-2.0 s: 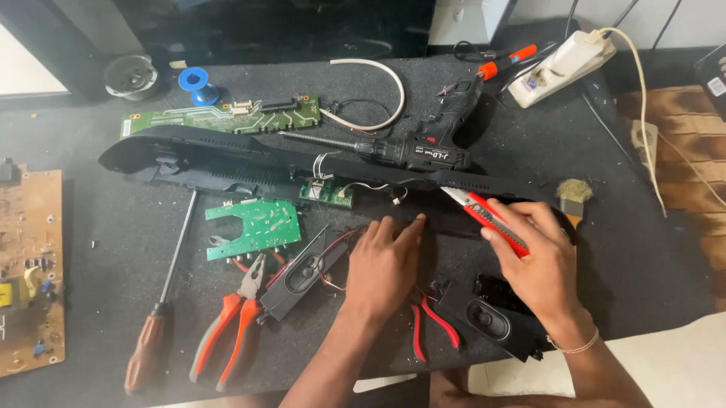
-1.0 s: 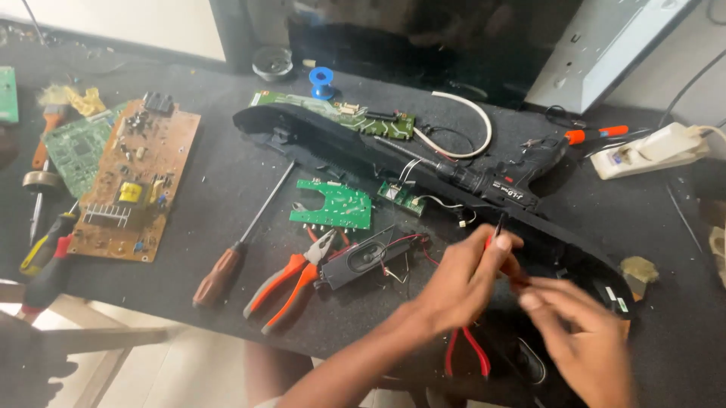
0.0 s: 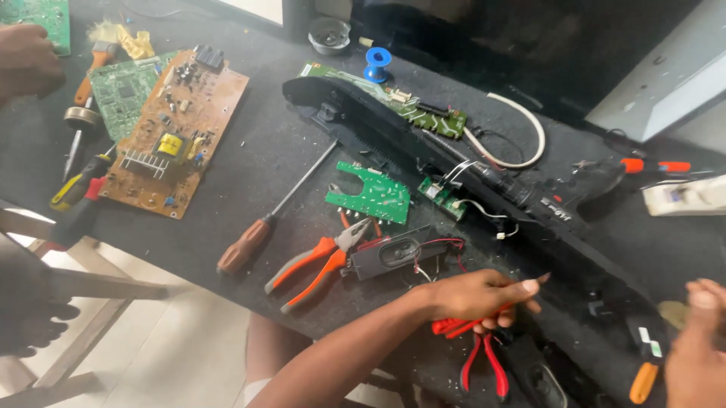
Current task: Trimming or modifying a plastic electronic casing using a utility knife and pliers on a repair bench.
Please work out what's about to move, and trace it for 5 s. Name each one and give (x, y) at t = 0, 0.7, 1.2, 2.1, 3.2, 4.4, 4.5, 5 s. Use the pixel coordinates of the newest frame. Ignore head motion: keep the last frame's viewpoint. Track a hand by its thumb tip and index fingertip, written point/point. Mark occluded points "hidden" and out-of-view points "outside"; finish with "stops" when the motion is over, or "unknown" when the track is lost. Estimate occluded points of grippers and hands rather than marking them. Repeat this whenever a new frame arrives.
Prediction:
red utility knife: (490, 308) (493, 267) (491, 279) (494, 285) (512, 294) (510, 311) (510, 310) (503, 301)
long black plastic casing: (467, 202) (456, 191) (451, 209) stops
left hand: (536, 284)/(538, 317) (518, 276)/(504, 257) (501, 282)/(511, 270) (505, 296)/(518, 282) (531, 290)/(531, 286) (531, 306)/(533, 321) (534, 308)/(537, 321) (524, 294)/(522, 310)
right hand: (690, 289)/(698, 280) (616, 284)/(621, 268) stops

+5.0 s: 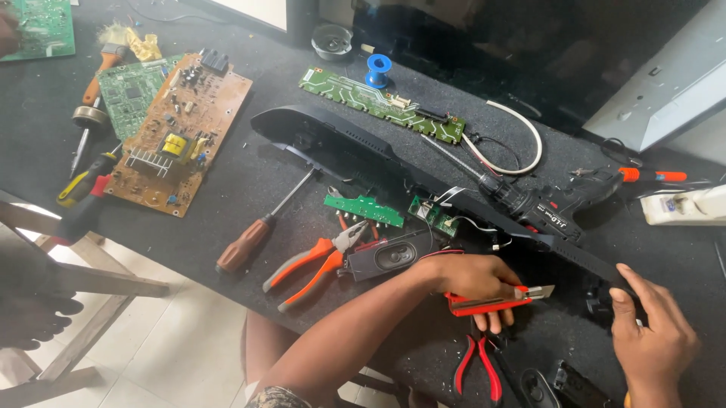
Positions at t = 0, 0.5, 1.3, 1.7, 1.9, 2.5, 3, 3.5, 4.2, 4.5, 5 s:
red utility knife: (499, 300) (500, 301) (501, 270) (503, 265) (509, 262) (520, 282) (515, 292) (508, 303) (506, 273) stops
left hand: (520, 294)/(519, 310) (520, 295)/(518, 310) (500, 279)/(516, 265) (507, 284)/(520, 265) (514, 280)/(530, 266) (529, 295)/(535, 271) (532, 294)/(529, 270) (515, 334)/(519, 287) (539, 295)/(527, 282) stops

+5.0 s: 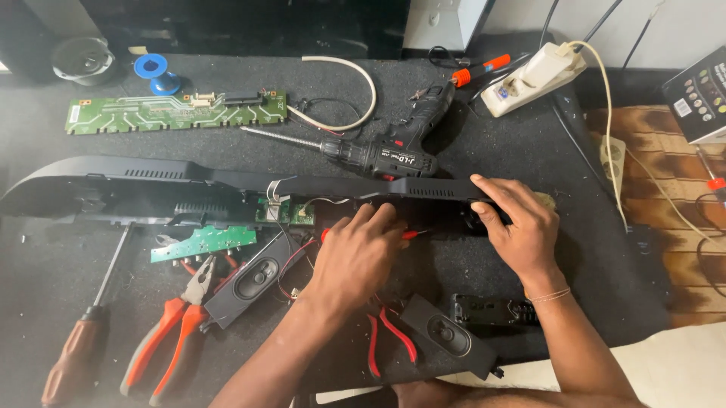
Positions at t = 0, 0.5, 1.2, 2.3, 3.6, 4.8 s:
red utility knife: (375, 235) (371, 231) (373, 230) (376, 232) (382, 229) (334, 290)
left hand: (406, 243)/(395, 236) (405, 238)/(395, 232) (405, 234)/(395, 229) (407, 235)/(398, 229) (415, 232)/(404, 228) (361, 297)/(354, 277)

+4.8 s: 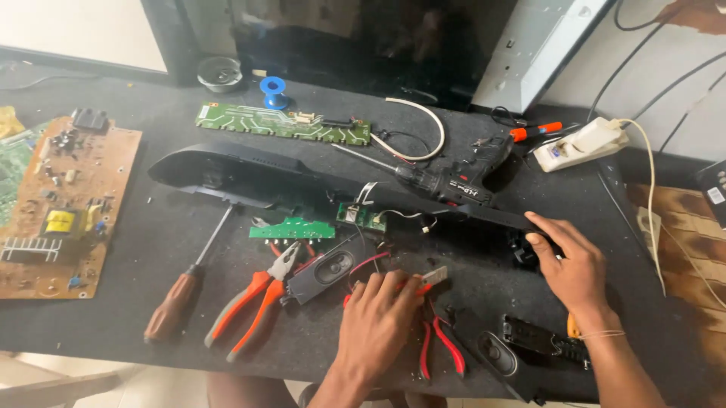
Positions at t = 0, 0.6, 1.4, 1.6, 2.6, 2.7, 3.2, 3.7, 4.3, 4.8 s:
red utility knife: (399, 289) (390, 295) (523, 306) (523, 280) (500, 261) (498, 258) (495, 259) (495, 261) (505, 265) (501, 263)
left hand: (423, 299)/(419, 280) (413, 303)/(410, 281) (465, 309)/(457, 281) (435, 296)/(427, 259) (439, 300)/(429, 259) (439, 299)/(430, 259) (437, 295)/(429, 247) stops
right hand: (531, 239)/(529, 218) (508, 335)/(494, 306) (512, 315)/(507, 282) (525, 296)/(511, 260) (521, 268)/(491, 241) (519, 266)/(491, 241) (520, 270)/(487, 242) (523, 272)/(489, 243) (535, 279)/(497, 247) (529, 274)/(494, 245)

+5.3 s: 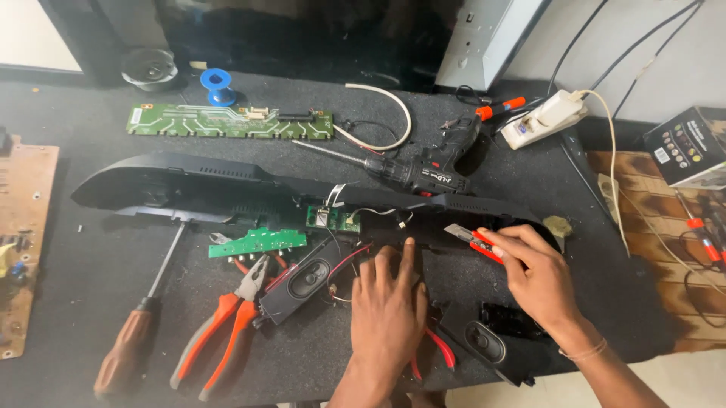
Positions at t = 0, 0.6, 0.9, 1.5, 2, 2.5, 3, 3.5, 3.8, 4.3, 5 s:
red utility knife: (488, 247) (520, 331) (592, 375) (543, 306) (525, 277) (476, 251) (466, 252) (470, 248) (468, 237) (457, 228) (457, 221)
left hand: (423, 286)/(409, 239) (419, 288)/(413, 251) (412, 292)/(411, 255) (412, 285)/(411, 257) (415, 285)/(413, 258) (423, 283)/(415, 255) (425, 309)/(417, 279) (414, 300)/(415, 274) (433, 326)/(418, 279) (395, 299)/(400, 274) (402, 183)/(390, 179)
right hand: (504, 248)/(482, 229) (525, 313)/(504, 288) (586, 361)/(569, 313) (530, 315)/(532, 278) (513, 285)/(518, 252) (474, 262)/(474, 232) (466, 260)/(466, 232) (466, 257)/(467, 231) (467, 249)/(468, 223) (457, 242)/(456, 217) (449, 229)/(445, 221)

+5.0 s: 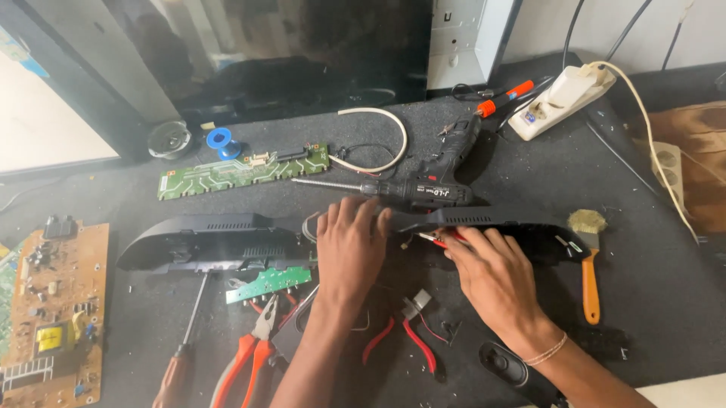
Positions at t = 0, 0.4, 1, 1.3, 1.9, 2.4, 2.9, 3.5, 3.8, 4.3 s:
red utility knife: (456, 241) (451, 243) (453, 252) (470, 246) (461, 248) (464, 243) (463, 247) (461, 242) (459, 241) (458, 249)
left hand: (387, 215)/(377, 211) (382, 213)/(379, 220) (380, 211)/(378, 223) (380, 212)/(378, 223) (367, 209)/(369, 213) stops
right hand: (449, 251)/(444, 243) (450, 252)/(439, 238) (454, 259)/(446, 238) (471, 257)/(463, 237) (467, 258)/(457, 244) (466, 253)/(458, 243) (464, 258)/(455, 243) (463, 254)/(455, 240) (462, 252)/(455, 241) (459, 258)/(451, 245)

